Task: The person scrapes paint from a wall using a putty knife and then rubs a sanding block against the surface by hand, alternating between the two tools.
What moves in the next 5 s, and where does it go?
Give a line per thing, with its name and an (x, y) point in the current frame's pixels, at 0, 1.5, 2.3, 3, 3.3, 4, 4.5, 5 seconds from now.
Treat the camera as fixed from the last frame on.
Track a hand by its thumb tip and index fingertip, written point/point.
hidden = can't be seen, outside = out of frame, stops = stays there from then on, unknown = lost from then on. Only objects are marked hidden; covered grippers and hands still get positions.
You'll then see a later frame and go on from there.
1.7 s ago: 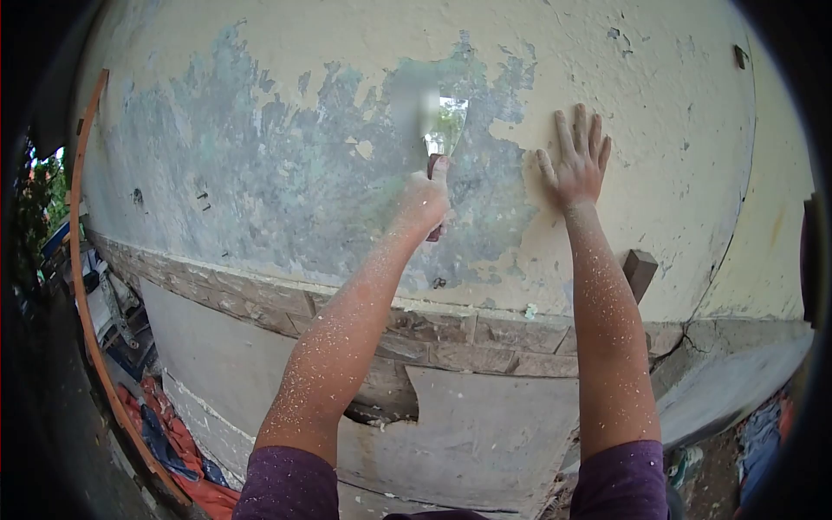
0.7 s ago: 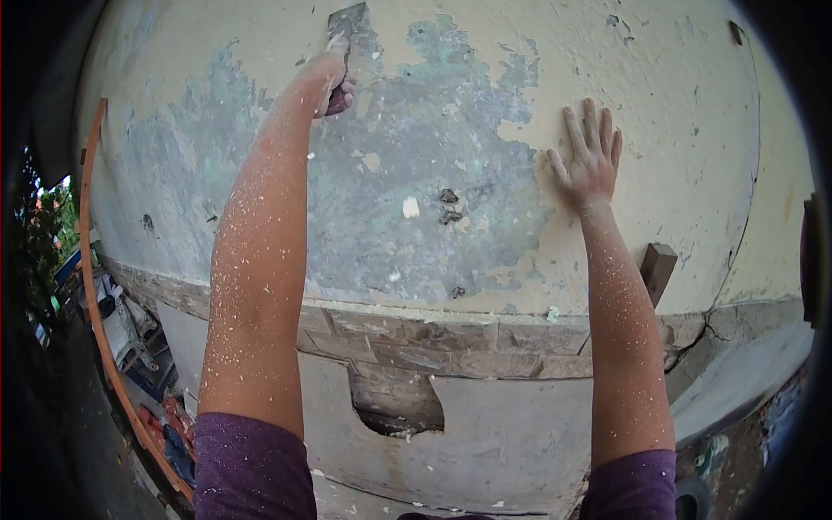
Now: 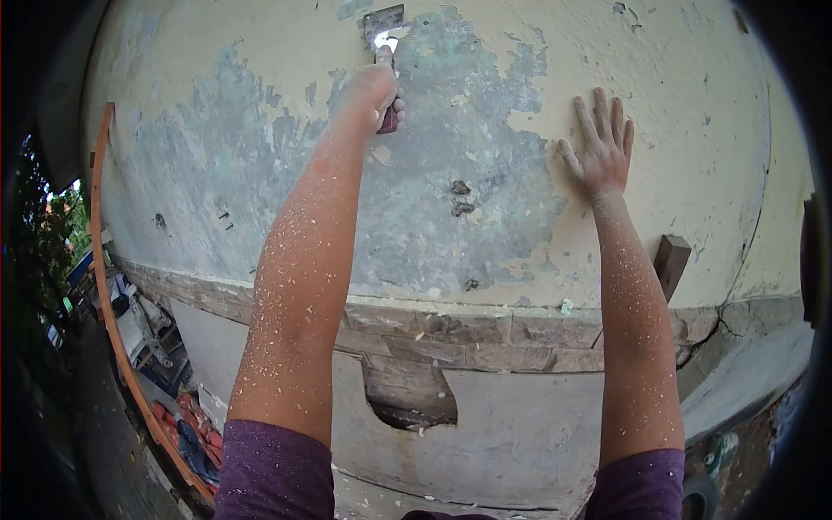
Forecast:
putty knife with dark red handle: (385, 57) (316, 121) (299, 31) (314, 60) (325, 94) (365, 45) (392, 37) (390, 60)
left hand: (386, 53)/(394, 89) (316, 102)/(317, 134) (306, 12)/(307, 34) (316, 54)/(327, 82) (326, 84)/(324, 121) (366, 41)/(368, 89) (398, 31)/(391, 73) (399, 49)/(399, 79)
right hand: (561, 135)/(578, 94) (562, 137)/(576, 95) (562, 137)/(577, 95) (535, 131)/(558, 92) (484, 133)/(506, 91) unknown

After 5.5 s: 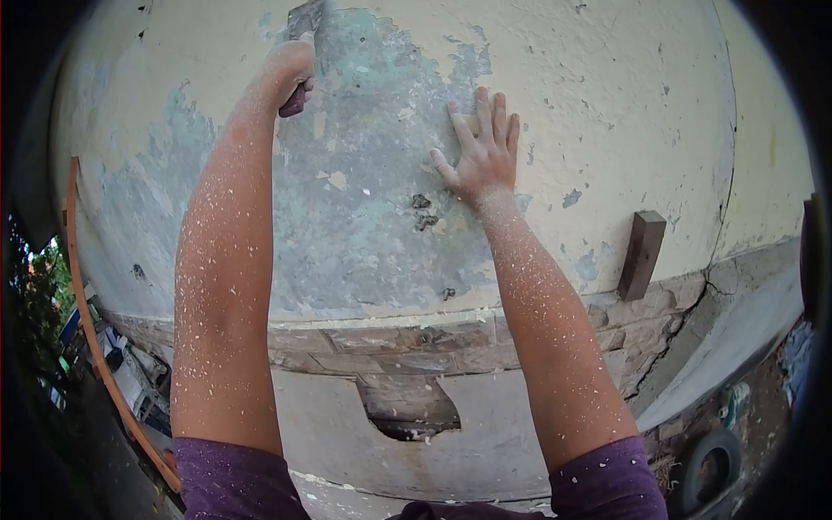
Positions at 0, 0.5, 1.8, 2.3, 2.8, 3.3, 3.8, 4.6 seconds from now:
putty knife with dark red handle: (303, 47) (357, 54) (358, 53) (413, 62) (450, 232) (497, 251) (509, 246) (450, 105)
left hand: (310, 38)/(312, 73) (362, 60)/(356, 97) (353, 53)/(358, 91) (422, 64)/(407, 89) (457, 222)/(471, 233) (367, 197)/(331, 173) (363, 207)/(333, 179) (359, 210)/(329, 180)

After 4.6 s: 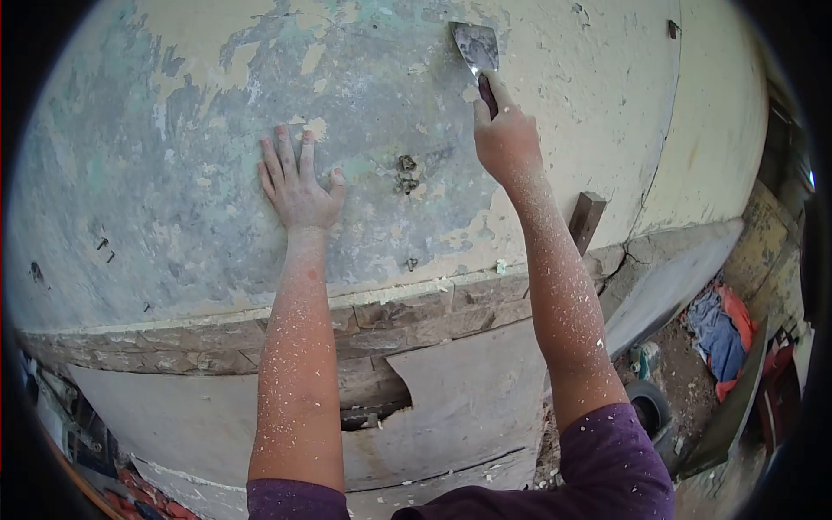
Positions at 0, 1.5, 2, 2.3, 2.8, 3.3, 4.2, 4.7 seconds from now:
putty knife with dark red handle: (482, 73) (463, 34) outside (463, 14) outside outside outside (471, 78)
right hand: (484, 104)/(490, 74) (469, 49)/(470, 24) (454, 11)/outside (460, 23)/(465, 5) outside outside outside (466, 90)/(475, 60)

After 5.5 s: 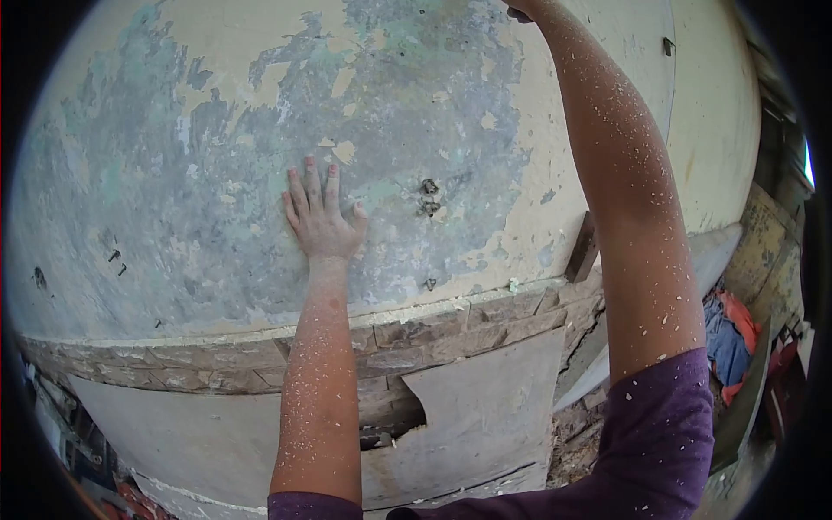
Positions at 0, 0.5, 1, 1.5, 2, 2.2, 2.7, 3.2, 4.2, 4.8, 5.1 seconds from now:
putty knife with dark red handle: (507, 145) (515, 167) (520, 200) (503, 216) (504, 272) (504, 284) (515, 277) (543, 243) (481, 268) (483, 239) (514, 343)
right hand: outside (515, 193)/(522, 162) (515, 220)/(524, 191) (501, 233)/(505, 206) (501, 285)/(511, 256) (501, 301)/(513, 274) (508, 296)/(520, 271) (535, 263)/(546, 239) (481, 297)/(487, 267) (480, 272)/(487, 244) (508, 360)/(521, 337)

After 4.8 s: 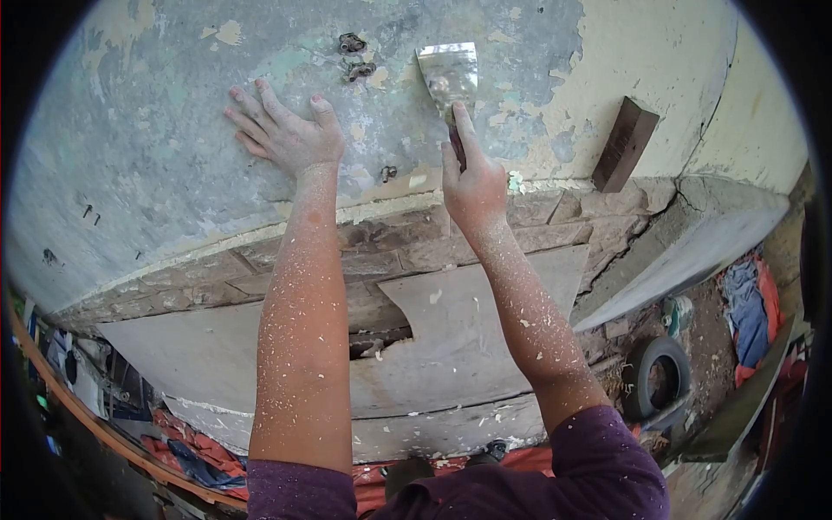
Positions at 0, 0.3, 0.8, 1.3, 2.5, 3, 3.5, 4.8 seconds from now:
putty knife with dark red handle: (455, 112) (503, 264) (550, 365) (585, 385) (579, 382) (514, 441) outside (570, 211)
right hand: (450, 159)/(461, 118) (491, 286)/(514, 256) (533, 390)/(543, 375) (569, 405)/(573, 402) (564, 406)/(576, 388) (515, 468)/(509, 451) outside (558, 249)/(578, 215)

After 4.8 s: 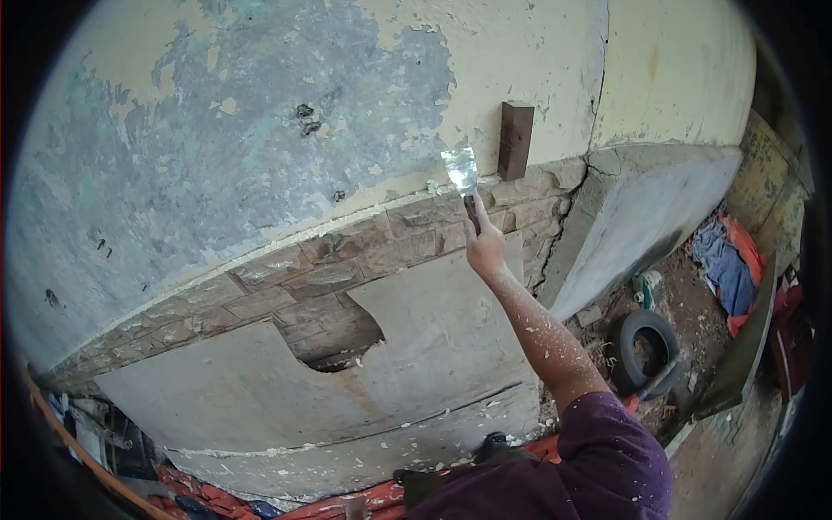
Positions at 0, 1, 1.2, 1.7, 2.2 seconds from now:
putty knife with dark red handle: (468, 194) (449, 39) (450, 67) (415, 26) (403, 22)
left hand: (371, 461)/(370, 464) (369, 490)/(369, 493) (375, 489)/(376, 492) (387, 479)/(388, 482) (369, 476)/(370, 479)
right hand: (466, 223)/(476, 195) (451, 68)/(458, 47) (450, 87)/(453, 65) (420, 55)/(425, 30) (406, 51)/(413, 25)

